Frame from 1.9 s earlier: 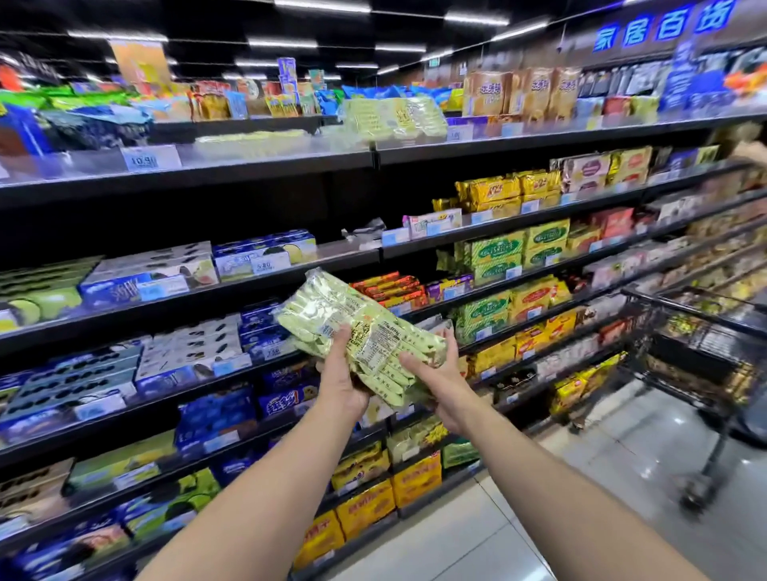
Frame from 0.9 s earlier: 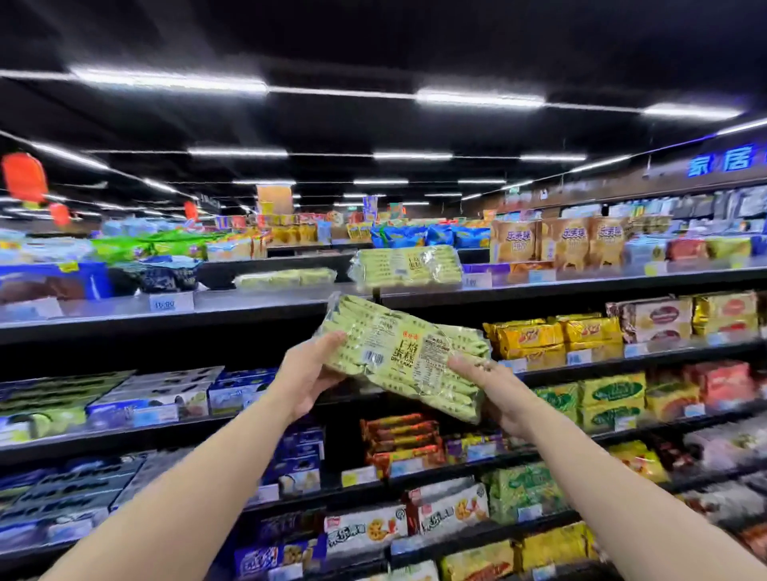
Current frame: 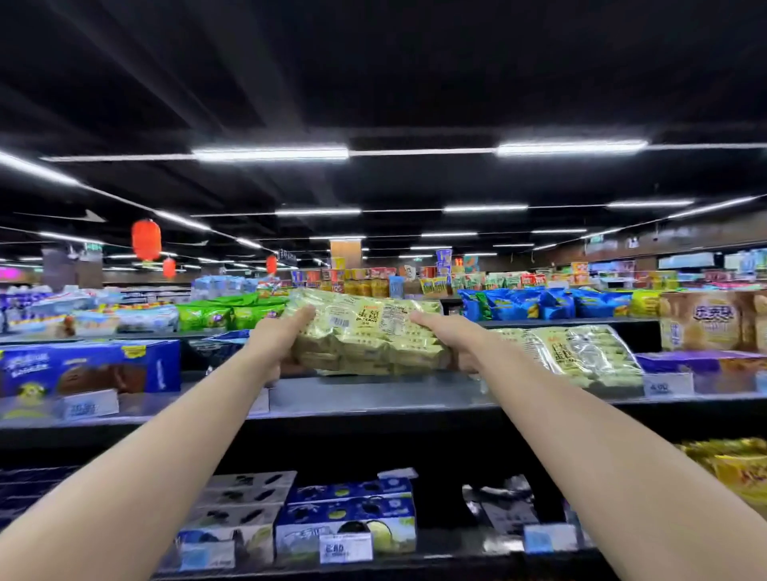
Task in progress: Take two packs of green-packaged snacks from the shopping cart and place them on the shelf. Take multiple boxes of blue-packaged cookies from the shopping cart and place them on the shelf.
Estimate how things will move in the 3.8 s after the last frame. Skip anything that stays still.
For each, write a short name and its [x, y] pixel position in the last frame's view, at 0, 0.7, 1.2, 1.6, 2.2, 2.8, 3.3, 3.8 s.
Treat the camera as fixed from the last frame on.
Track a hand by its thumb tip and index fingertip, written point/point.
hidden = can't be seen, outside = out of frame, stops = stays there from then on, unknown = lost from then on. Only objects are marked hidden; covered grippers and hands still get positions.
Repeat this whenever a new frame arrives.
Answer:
green snack cake pack: [367, 331] [372, 341] [378, 363] stops
left hand: [319, 305]/[307, 326] [336, 348]/[312, 348] [339, 371]/[305, 376] [363, 382]/[337, 370] outside unknown
right hand: [405, 309]/[427, 324] [411, 326]/[436, 337] [423, 356]/[444, 367] [435, 379]/[450, 366] outside unknown

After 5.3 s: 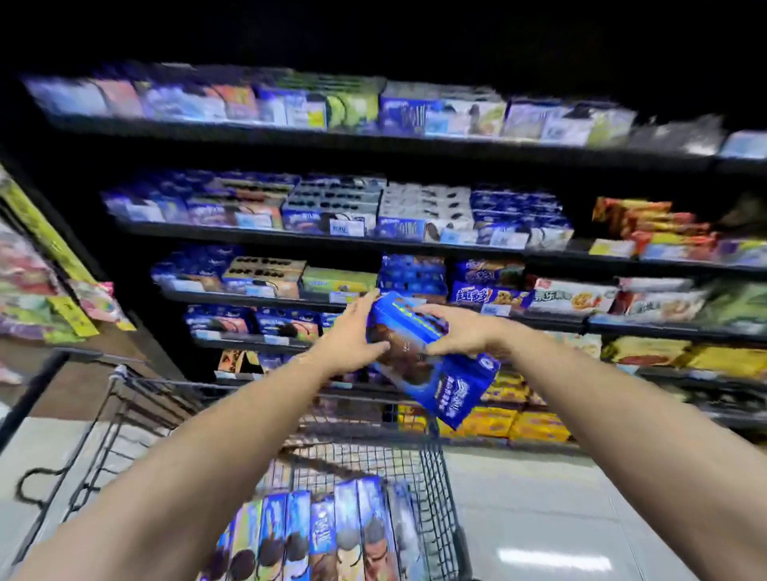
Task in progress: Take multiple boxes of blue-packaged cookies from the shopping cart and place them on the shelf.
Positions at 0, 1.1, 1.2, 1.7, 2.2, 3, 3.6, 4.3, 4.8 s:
large blue Minion Oreo box: [429, 358] [433, 32] [433, 22] outside [450, 20] [461, 70] outside outside outside
left hand: [386, 347]/[372, 294] outside outside [425, 13]/[393, 53] outside [393, 74]/[371, 33] outside outside outside
right hand: [431, 356]/[416, 316] [508, 32]/[530, 30] [509, 20]/[521, 40] [485, 16]/outside [473, 81]/outside [531, 66]/[518, 79] outside outside outside

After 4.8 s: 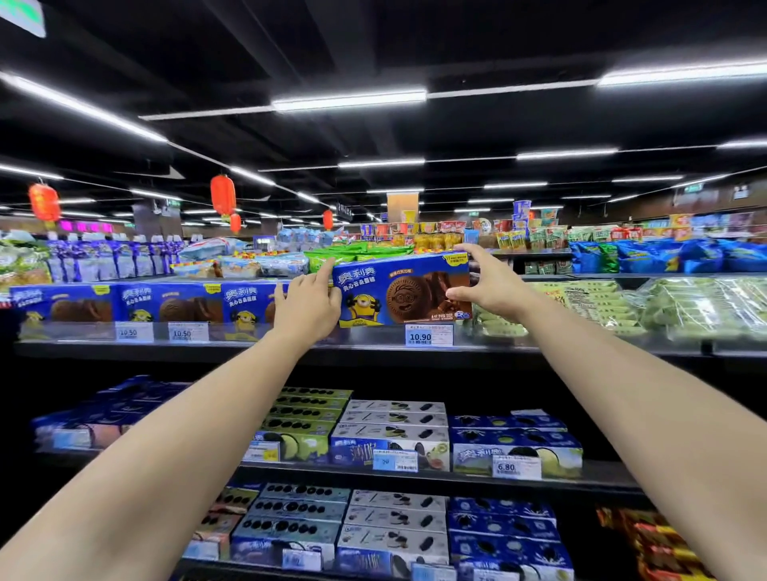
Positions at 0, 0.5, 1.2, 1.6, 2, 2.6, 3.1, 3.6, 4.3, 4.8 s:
large blue Minion Oreo box: [403, 290] [405, 294] [409, 309] [406, 310] [394, 319] stops
left hand: [336, 287]/[328, 259] [348, 286]/[342, 259] [364, 284]/[357, 272] [374, 296]/[366, 279] [368, 326]/[368, 296] outside/[296, 563] outside outside outside outside
right hand: [445, 294]/[453, 247] [443, 299]/[453, 256] [449, 283]/[449, 273] [439, 297]/[438, 278] [425, 320]/[430, 287] outside/[344, 569] outside outside outside outside

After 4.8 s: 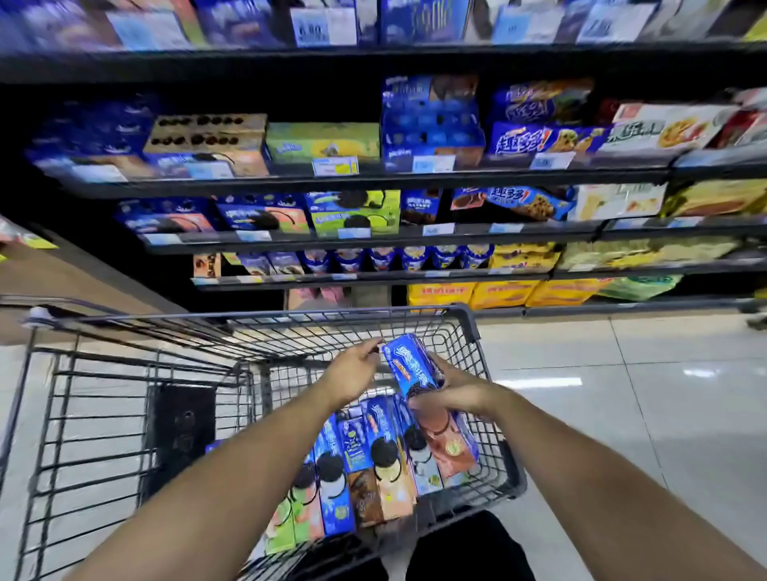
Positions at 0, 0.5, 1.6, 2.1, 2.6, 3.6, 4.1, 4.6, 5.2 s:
blue and brown chocolate Oreo boxes: [429, 405] [378, 300] outside outside outside [71, 143] [78, 142] stops
left hand: [375, 354]/[381, 338] [291, 198]/[284, 213] outside outside outside [67, 191]/[42, 147] [77, 197]/[74, 164] [232, 265]/[231, 265] [372, 411]/[373, 389]
right hand: [412, 409]/[414, 358] [333, 283]/[319, 261] [74, 260]/[98, 207] [59, 231]/[63, 169] [65, 204]/[63, 153] [127, 158]/[153, 122] [144, 162]/[160, 153] [284, 273]/[292, 253] [377, 413]/[399, 399]

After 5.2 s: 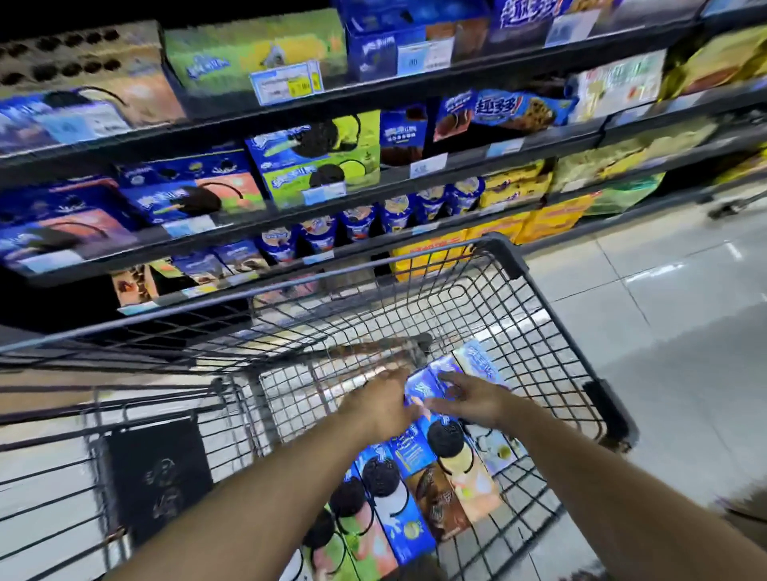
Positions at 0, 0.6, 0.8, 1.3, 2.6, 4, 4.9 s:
blue and peach Oreo boxes: [451, 446] [455, 450] [456, 451] [440, 394] outside [38, 66] [38, 66]
left hand: [421, 407]/[408, 378] [448, 361]/[434, 358] [451, 363]/[443, 363] [411, 325]/[405, 321] [18, 161]/outside [120, 172]/[100, 131] [384, 455]/[376, 393]
right hand: [427, 407]/[440, 381] [432, 426]/[438, 395] [434, 429]/[438, 394] [405, 369]/[394, 345] [88, 122]/[56, 13] [174, 78]/[175, 56] [387, 433]/[397, 387]

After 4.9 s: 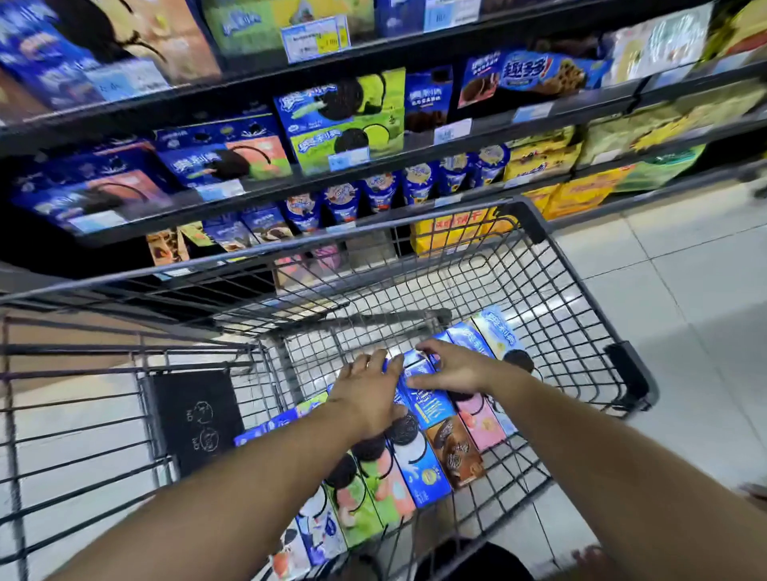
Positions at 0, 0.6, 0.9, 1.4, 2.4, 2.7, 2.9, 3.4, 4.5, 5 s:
blue and brown Oreo Thins boxes: [440, 419] [440, 427] [447, 413] [424, 204] outside outside outside outside outside hidden
left hand: [404, 408]/[396, 351] [401, 408]/[385, 345] [390, 375]/[385, 336] [373, 161]/[363, 175] [450, 62]/[412, 4] [451, 9]/outside outside outside [411, 157]/[405, 171] [374, 378]/[362, 341]
right hand: [407, 385]/[417, 347] [405, 394]/[414, 367] [434, 426]/[427, 360] [412, 216]/[400, 215] [582, 37]/outside outside outside outside [487, 141]/[487, 141] [392, 356]/[397, 342]

